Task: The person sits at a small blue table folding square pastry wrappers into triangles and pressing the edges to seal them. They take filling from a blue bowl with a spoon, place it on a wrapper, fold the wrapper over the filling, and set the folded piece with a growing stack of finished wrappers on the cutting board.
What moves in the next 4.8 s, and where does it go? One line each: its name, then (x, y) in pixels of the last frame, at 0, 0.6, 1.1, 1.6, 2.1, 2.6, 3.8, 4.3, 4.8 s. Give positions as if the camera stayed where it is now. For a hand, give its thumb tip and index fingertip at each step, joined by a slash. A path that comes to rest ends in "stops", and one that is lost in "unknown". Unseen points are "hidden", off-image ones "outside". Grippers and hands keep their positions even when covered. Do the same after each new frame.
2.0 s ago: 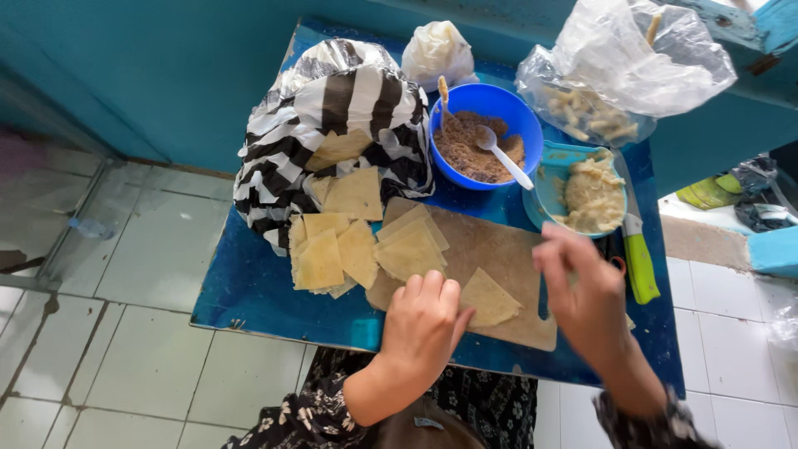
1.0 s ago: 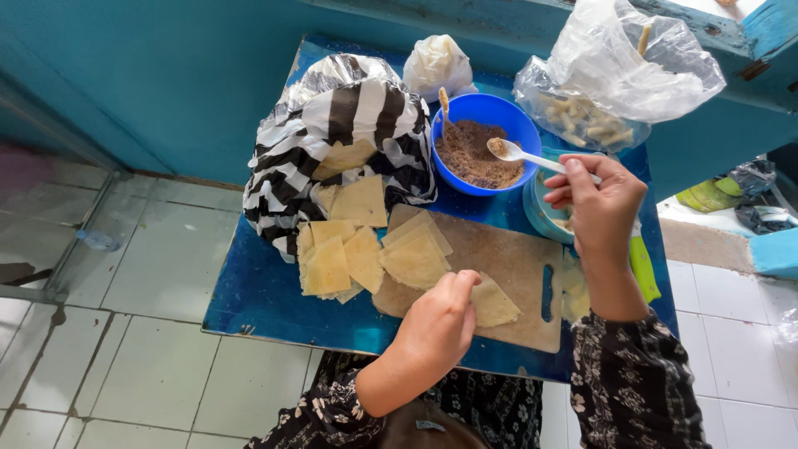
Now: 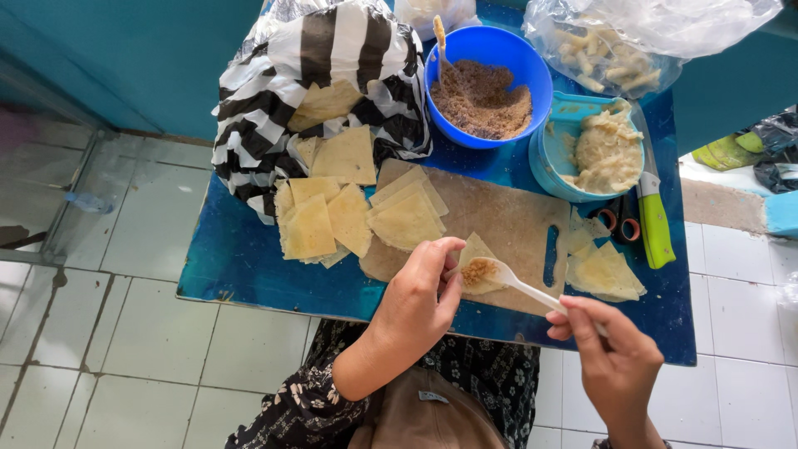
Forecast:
white plastic spoon: (534, 292) (512, 104) stops
left hand: (460, 276)/(460, 244) (468, 275)/(466, 260) (474, 293)/(468, 285) (473, 294)/(468, 276) (474, 297)/(474, 272) (468, 297)/(473, 287) (468, 281)/(460, 275) (466, 273)/(463, 254) (459, 290)/(466, 280)
right hand: (576, 312)/(569, 298) (562, 85)/(547, 84) (509, 295)/(522, 296) (512, 290)/(523, 264) (509, 294)/(508, 285) (498, 296)/(503, 287) (488, 288)/(490, 271) (486, 296)/(486, 286) (495, 299)/(499, 280)

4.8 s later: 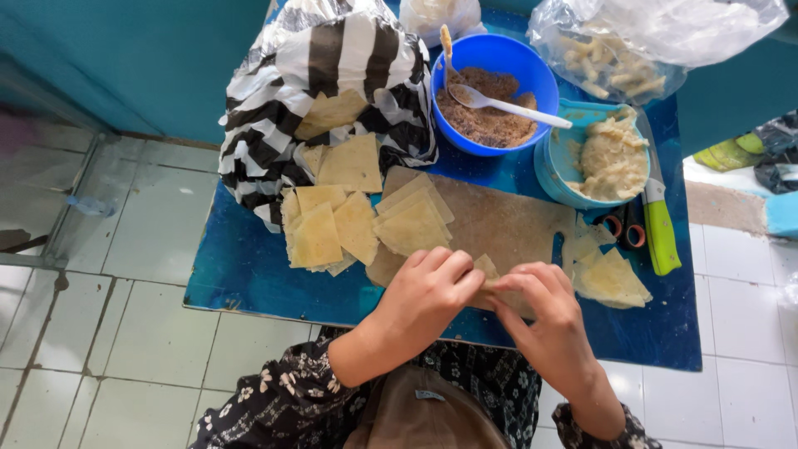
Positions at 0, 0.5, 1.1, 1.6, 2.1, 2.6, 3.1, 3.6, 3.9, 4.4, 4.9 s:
white plastic spoon: (509, 109) (509, 109) (509, 109) (509, 109) (509, 109) (509, 109) (509, 103) (528, 86) (541, 103) (570, 117) (543, 284)
pale yellow pastry wrapper: (486, 279) (489, 270) (486, 254) outside hidden hidden hidden hidden hidden hidden hidden
pale yellow pastry wrapper: (411, 224) (411, 224) (411, 224) (411, 224) (411, 231) (480, 264) (488, 266) stops
left hand: (463, 294)/(470, 284) (461, 303)/(479, 264) (418, 244)/(420, 202) (394, 234)/(393, 214) (403, 213)/(393, 211) (403, 221)/(400, 217) (463, 261)/(459, 256) (467, 267)/(471, 244) (467, 273)/(471, 250) (461, 271)/(466, 243) (456, 274)/(458, 242)
right hand: (498, 303)/(502, 284) (500, 298)/(495, 266) (489, 265)/(491, 254) outside (470, 288)/(448, 262) (532, 309)/(513, 278) (554, 116)/(574, 100) (561, 73)/(547, 77) (573, 86)/(561, 92) (634, 111)/(611, 114) (588, 289)/(576, 279)

